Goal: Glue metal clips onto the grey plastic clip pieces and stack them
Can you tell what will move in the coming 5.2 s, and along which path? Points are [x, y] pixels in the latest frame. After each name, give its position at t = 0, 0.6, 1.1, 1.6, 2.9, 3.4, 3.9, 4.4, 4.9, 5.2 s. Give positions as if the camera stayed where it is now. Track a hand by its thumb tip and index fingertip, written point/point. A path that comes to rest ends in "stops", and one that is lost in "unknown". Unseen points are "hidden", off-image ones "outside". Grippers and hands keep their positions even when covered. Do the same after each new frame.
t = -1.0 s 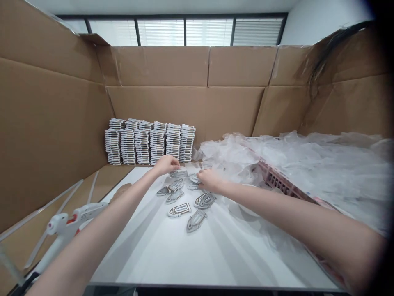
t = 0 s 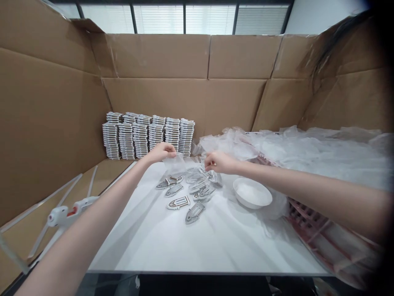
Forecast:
small translucent plastic bag: [174, 164] [173, 174] [181, 182] [183, 174] [181, 171] [178, 171] [175, 171] [181, 176] [184, 186] [184, 187]
folded newspaper sheet: [382, 214] [382, 214] [382, 214] [382, 214] [382, 214] [364, 189] [360, 173] [345, 172] [345, 169] [350, 169]
left hand: [178, 156]/[175, 158] [181, 167]/[184, 171] [198, 178]/[194, 179] [202, 166]/[195, 170] [197, 161]/[188, 162] unknown
right hand: [207, 169]/[206, 172] [201, 184]/[200, 187] [202, 174]/[202, 177] [287, 164]/[295, 171] [359, 189]/[325, 174] [328, 197]/[324, 201] [304, 176]/[299, 178] [273, 178]/[267, 172] [271, 171]/[268, 174] [275, 174]/[274, 172]

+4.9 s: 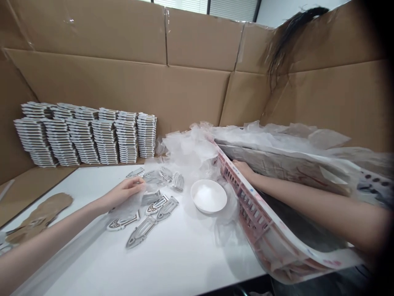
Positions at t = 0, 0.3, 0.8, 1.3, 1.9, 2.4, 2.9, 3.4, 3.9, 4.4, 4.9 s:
small translucent plastic bag: [128, 202] [127, 204] [116, 198] [120, 200] [117, 211] [114, 210] [116, 185] hidden hidden hidden hidden
folded newspaper sheet: [286, 169] [292, 167] [292, 172] [276, 177] [257, 183] stops
small translucent plastic bag: hidden hidden [247, 170] [197, 201] [147, 193] [142, 189] [144, 171] hidden hidden hidden hidden
bunch of translucent plastic bags: hidden hidden hidden hidden hidden hidden hidden hidden [154, 172] [148, 173] [128, 184]
left hand: [149, 185]/[145, 190] [148, 185]/[146, 191] [138, 179]/[138, 184] [134, 183]/[136, 185] [135, 192]/[139, 193] [131, 198]/[128, 202] [123, 171]/[129, 164] [147, 188]/[145, 186] [150, 194]/[152, 186] [139, 178]/[140, 181] [115, 174]/[116, 179]
right hand: [229, 172]/[227, 174] [235, 173]/[234, 170] [247, 172]/[246, 176] [217, 200]/[215, 208] [144, 198]/[151, 200] [155, 194]/[157, 195] [156, 163]/[159, 165] [182, 151]/[182, 144] [166, 175]/[166, 176] [156, 177]/[166, 172] [147, 177]/[152, 173]

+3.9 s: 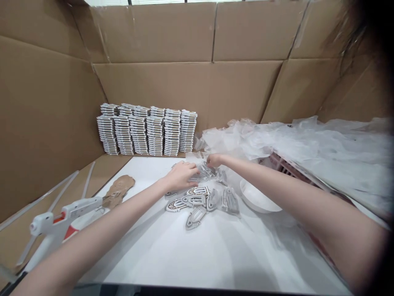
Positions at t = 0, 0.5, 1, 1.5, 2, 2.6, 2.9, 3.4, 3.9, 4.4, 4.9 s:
bunch of translucent plastic bags: [198, 163] [195, 163] [183, 170] [178, 179] [178, 175] [178, 166] [189, 167] [189, 169] [184, 165] [176, 169] [173, 153]
left hand: [197, 183]/[199, 176] [189, 167]/[189, 170] [176, 160]/[175, 164] [187, 172]/[188, 171] [184, 164]/[181, 167] [186, 156]/[186, 158] [198, 172]/[195, 166] [196, 164]/[194, 165] [189, 159]/[185, 162] [180, 162]/[176, 166] [172, 141]/[164, 149]
right hand: [208, 168]/[208, 168] [202, 168]/[210, 164] [196, 167]/[202, 163] [190, 175]/[193, 162] [187, 174]/[195, 173] [212, 149]/[212, 150] [223, 172]/[211, 167] [222, 175]/[221, 176] [211, 172]/[209, 165] [199, 168]/[203, 163] [197, 149]/[202, 146]

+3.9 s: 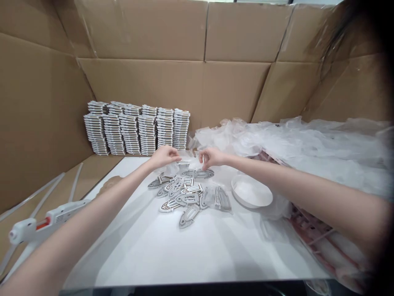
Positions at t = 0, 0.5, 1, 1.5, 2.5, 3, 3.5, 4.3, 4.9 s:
bunch of translucent plastic bags: [177, 164] [168, 169] [166, 153] [219, 122] hidden hidden hidden hidden hidden
small translucent plastic bag: [219, 197] [219, 197] [219, 197] [219, 197] [220, 186] [205, 157] [185, 160] [226, 123] hidden
pile of grey plastic clip pieces: [188, 192] [188, 192] [188, 192] [188, 192] [188, 192] [188, 192] [188, 192] [188, 192] [175, 195]
left hand: [182, 159]/[178, 162] [173, 162]/[168, 166] [164, 141]/[156, 149] [223, 101]/[222, 104] [221, 175]/[218, 182] [200, 149]/[198, 154] [165, 168]/[167, 166] [158, 169]/[163, 168] [166, 180]/[167, 176]
right hand: [203, 172]/[201, 164] [191, 168]/[195, 162] [189, 148]/[194, 146] unknown

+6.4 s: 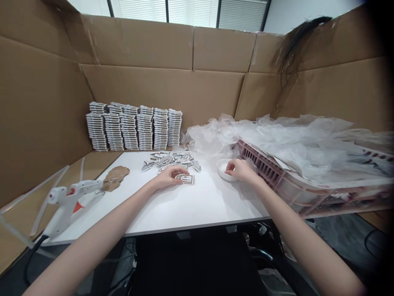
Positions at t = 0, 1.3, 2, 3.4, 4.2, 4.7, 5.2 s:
grey plastic clip piece: [185, 178] [184, 179] [191, 176] [188, 175] [174, 181] [161, 188] [161, 192]
left hand: [185, 182]/[189, 175] [183, 185]/[186, 178] [190, 181]/[192, 170] [189, 170]/[188, 168] [174, 181]/[175, 179] [160, 189]/[161, 186] [167, 172]/[164, 167]
right hand: [228, 172]/[228, 173] [189, 172]/[190, 169] [189, 175]/[189, 175] [188, 176]/[190, 177] [191, 170]/[191, 173] [219, 156]/[218, 158] [223, 170]/[224, 169]

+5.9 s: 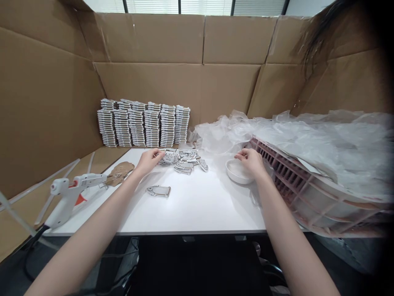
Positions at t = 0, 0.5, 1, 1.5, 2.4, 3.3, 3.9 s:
grey plastic clip piece: [165, 156] [173, 155] [195, 161] [193, 163] [179, 170] [160, 183] [162, 184]
left hand: [166, 154]/[163, 158] [176, 153]/[174, 159] [194, 157]/[192, 159] [194, 159]/[193, 161] [180, 169]/[178, 170] [163, 182]/[162, 180] [184, 165]/[180, 164]
right hand: [237, 156]/[236, 159] [232, 148]/[236, 151] [201, 160]/[205, 160] [198, 162]/[203, 164] [203, 157]/[202, 161] [233, 169]/[234, 168] [233, 158]/[236, 162]

